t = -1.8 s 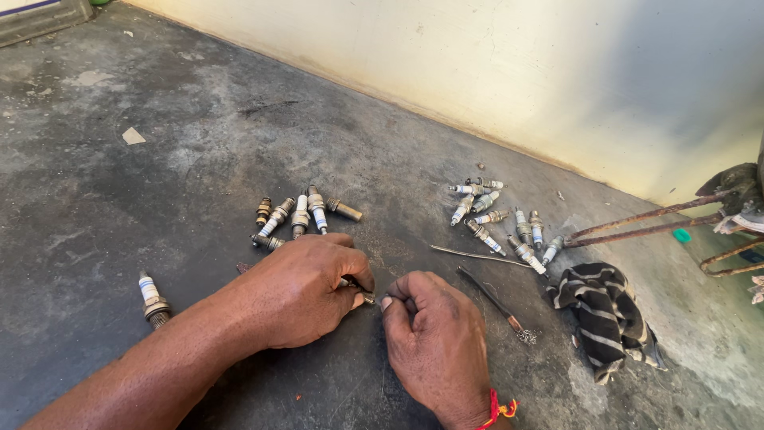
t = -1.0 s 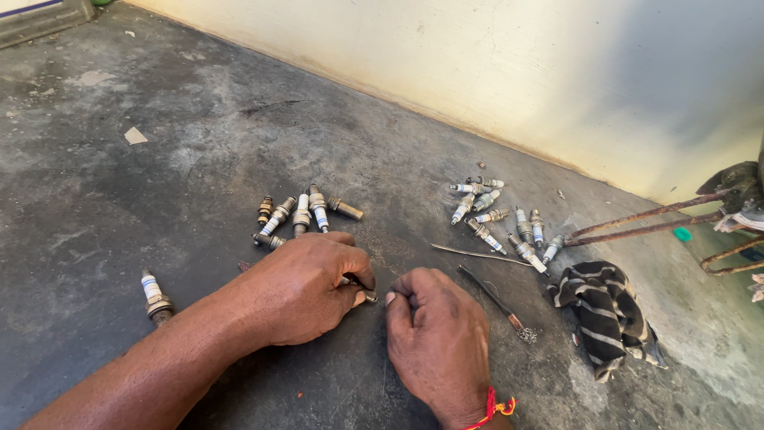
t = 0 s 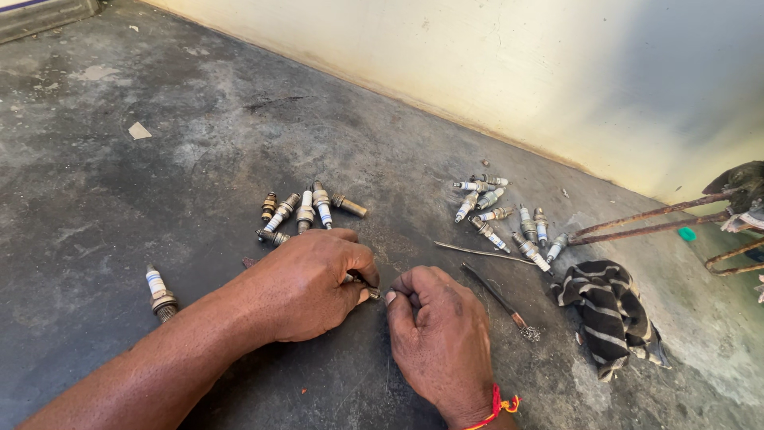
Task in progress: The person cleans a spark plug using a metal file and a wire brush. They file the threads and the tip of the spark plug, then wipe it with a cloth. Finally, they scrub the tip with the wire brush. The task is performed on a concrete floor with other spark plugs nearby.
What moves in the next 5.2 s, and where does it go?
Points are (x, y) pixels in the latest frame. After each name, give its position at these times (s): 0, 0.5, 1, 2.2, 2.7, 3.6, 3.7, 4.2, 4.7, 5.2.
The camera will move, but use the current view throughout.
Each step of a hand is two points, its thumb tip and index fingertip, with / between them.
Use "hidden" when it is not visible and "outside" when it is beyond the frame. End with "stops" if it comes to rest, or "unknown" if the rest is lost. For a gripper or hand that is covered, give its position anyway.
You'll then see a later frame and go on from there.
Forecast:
spark plug with white insulator: (356, 281) (355, 282) (356, 282) (352, 284) (388, 264) (386, 278) (380, 281) (380, 290) (381, 284) (386, 284)
thin flat metal file: hidden hidden hidden hidden (414, 271) (426, 278) (425, 279) (412, 286) (407, 287) (419, 285)
left hand: (361, 294)/(373, 288) (360, 295)/(372, 288) (360, 293)/(373, 287) (364, 302)/(368, 290) (388, 260)/(407, 263) (385, 251)/(399, 277) (385, 254)/(397, 278) (392, 264)/(405, 276) (392, 259)/(408, 270) (394, 259)/(407, 269)
right hand: (393, 294)/(400, 292) (392, 296)/(401, 292) (394, 296)/(402, 294) (399, 288)/(407, 289) (415, 274)/(418, 272) (437, 282)/(430, 278) (436, 283)/(429, 277) (424, 287)/(417, 282) (415, 289)/(410, 285) (430, 286)/(423, 283)

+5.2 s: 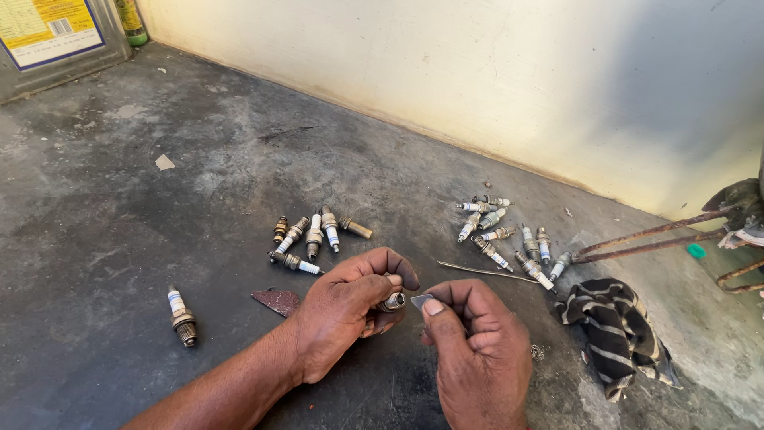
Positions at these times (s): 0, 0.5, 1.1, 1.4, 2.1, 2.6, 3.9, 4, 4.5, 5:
spark plug with white insulator: (389, 301) (393, 298) (400, 297) (405, 294) (379, 281) (370, 263) (364, 271) (362, 270) (363, 274) (359, 278)
thin flat metal file: (421, 302) (419, 303) (423, 302) (427, 299) (430, 291) (425, 323) (408, 335) stops
left hand: (396, 278)/(410, 287) (397, 275)/(411, 283) (400, 275)/(414, 285) (401, 277)/(414, 289) (374, 255)/(398, 261) (380, 283)/(393, 254) (389, 274)/(385, 266) (388, 276)/(385, 268) (396, 280)/(383, 271) (397, 284)/(385, 276)
right hand: (432, 303)/(425, 300) (426, 301)/(422, 299) (431, 301)/(425, 300) (435, 299)/(428, 296) (436, 298)/(430, 290) (429, 300)/(422, 300) (425, 314)/(408, 302) stops

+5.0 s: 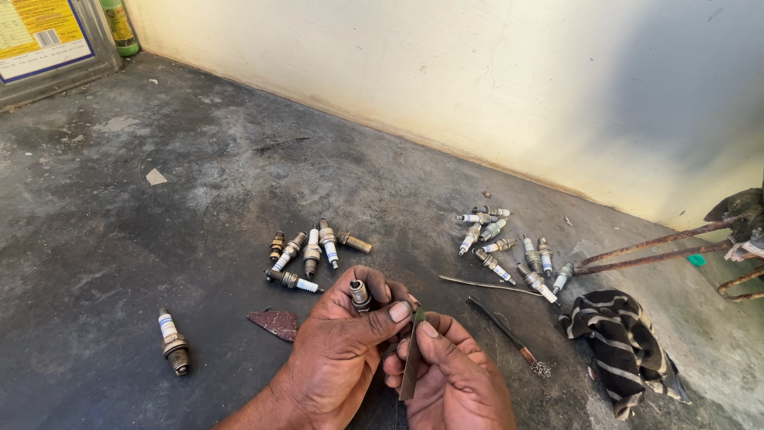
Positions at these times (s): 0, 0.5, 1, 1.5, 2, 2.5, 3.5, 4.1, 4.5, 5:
thin flat metal file: (412, 352) (419, 353) (424, 353) (429, 352) (423, 353) (418, 355) (424, 356) (424, 355) (429, 352) (422, 357)
left hand: (400, 304)/(387, 296) (409, 309)/(386, 302) (411, 308)/(387, 306) (413, 313)/(393, 310) (402, 300)/(388, 291) (405, 305)/(385, 296) (410, 309)/(390, 303) (411, 309)/(393, 304) (413, 311)/(394, 308) (404, 302)/(385, 295)
right hand: (432, 329)/(416, 321) (434, 328)/(425, 324) (435, 327)/(429, 323) (431, 325)/(432, 323) (427, 329)/(429, 321) (431, 328)/(422, 325) (438, 329)/(427, 326) (437, 327)/(427, 323) (432, 325)/(431, 323) (436, 330)/(427, 327)

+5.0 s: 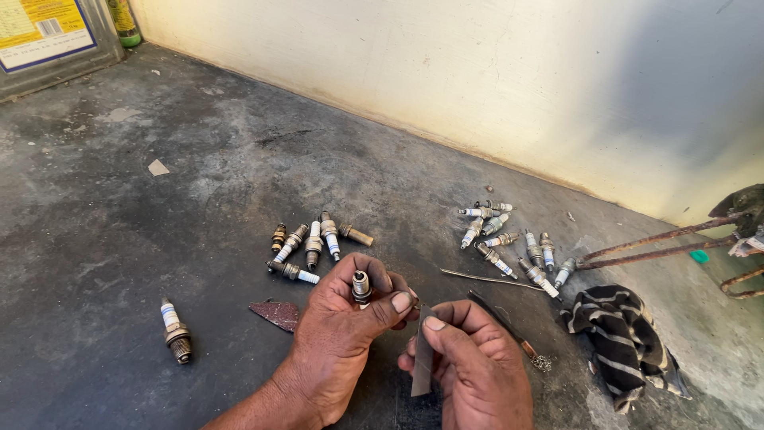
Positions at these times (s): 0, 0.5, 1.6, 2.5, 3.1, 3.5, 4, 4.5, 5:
thin flat metal file: (423, 350) (419, 350) (421, 345) (411, 350) (411, 358) (410, 360) (413, 358) stops
left hand: (406, 294)/(386, 287) (408, 299)/(388, 291) (414, 303)/(394, 301) (395, 303)/(381, 267) (393, 311)/(379, 274) (391, 314)/(379, 274) (396, 317)/(380, 273) (403, 320)/(380, 277) (404, 321)/(382, 282)
right hand: (437, 323)/(428, 320) (434, 323)/(424, 320) (435, 320)/(428, 315) (427, 326)/(420, 322) (423, 329)/(414, 328) (422, 330)/(412, 328) (426, 328)/(413, 326) (429, 330)/(409, 320) (430, 327)/(413, 319)

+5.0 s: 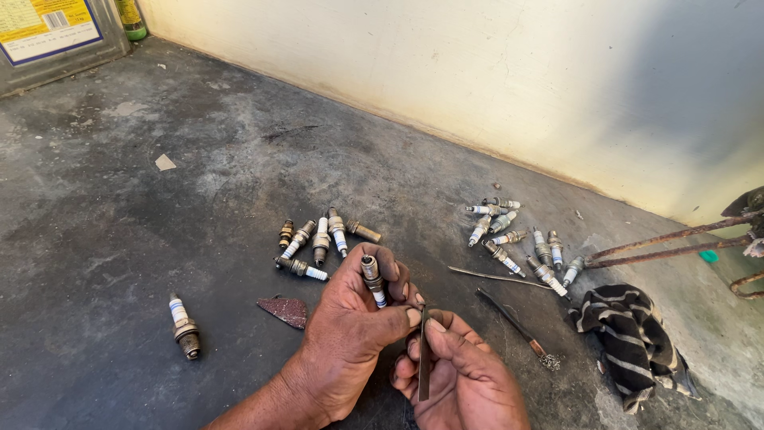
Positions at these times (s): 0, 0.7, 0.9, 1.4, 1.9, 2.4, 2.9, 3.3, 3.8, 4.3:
thin flat metal file: (424, 352) (424, 353) (423, 352) (427, 351) (432, 344) (434, 337) (430, 318) stops
right hand: (440, 326)/(422, 318) (440, 326)/(426, 320) (440, 326)/(427, 319) (439, 324)/(430, 317) (434, 323)/(437, 320) (430, 325)/(437, 317) (424, 317)/(437, 316) stops

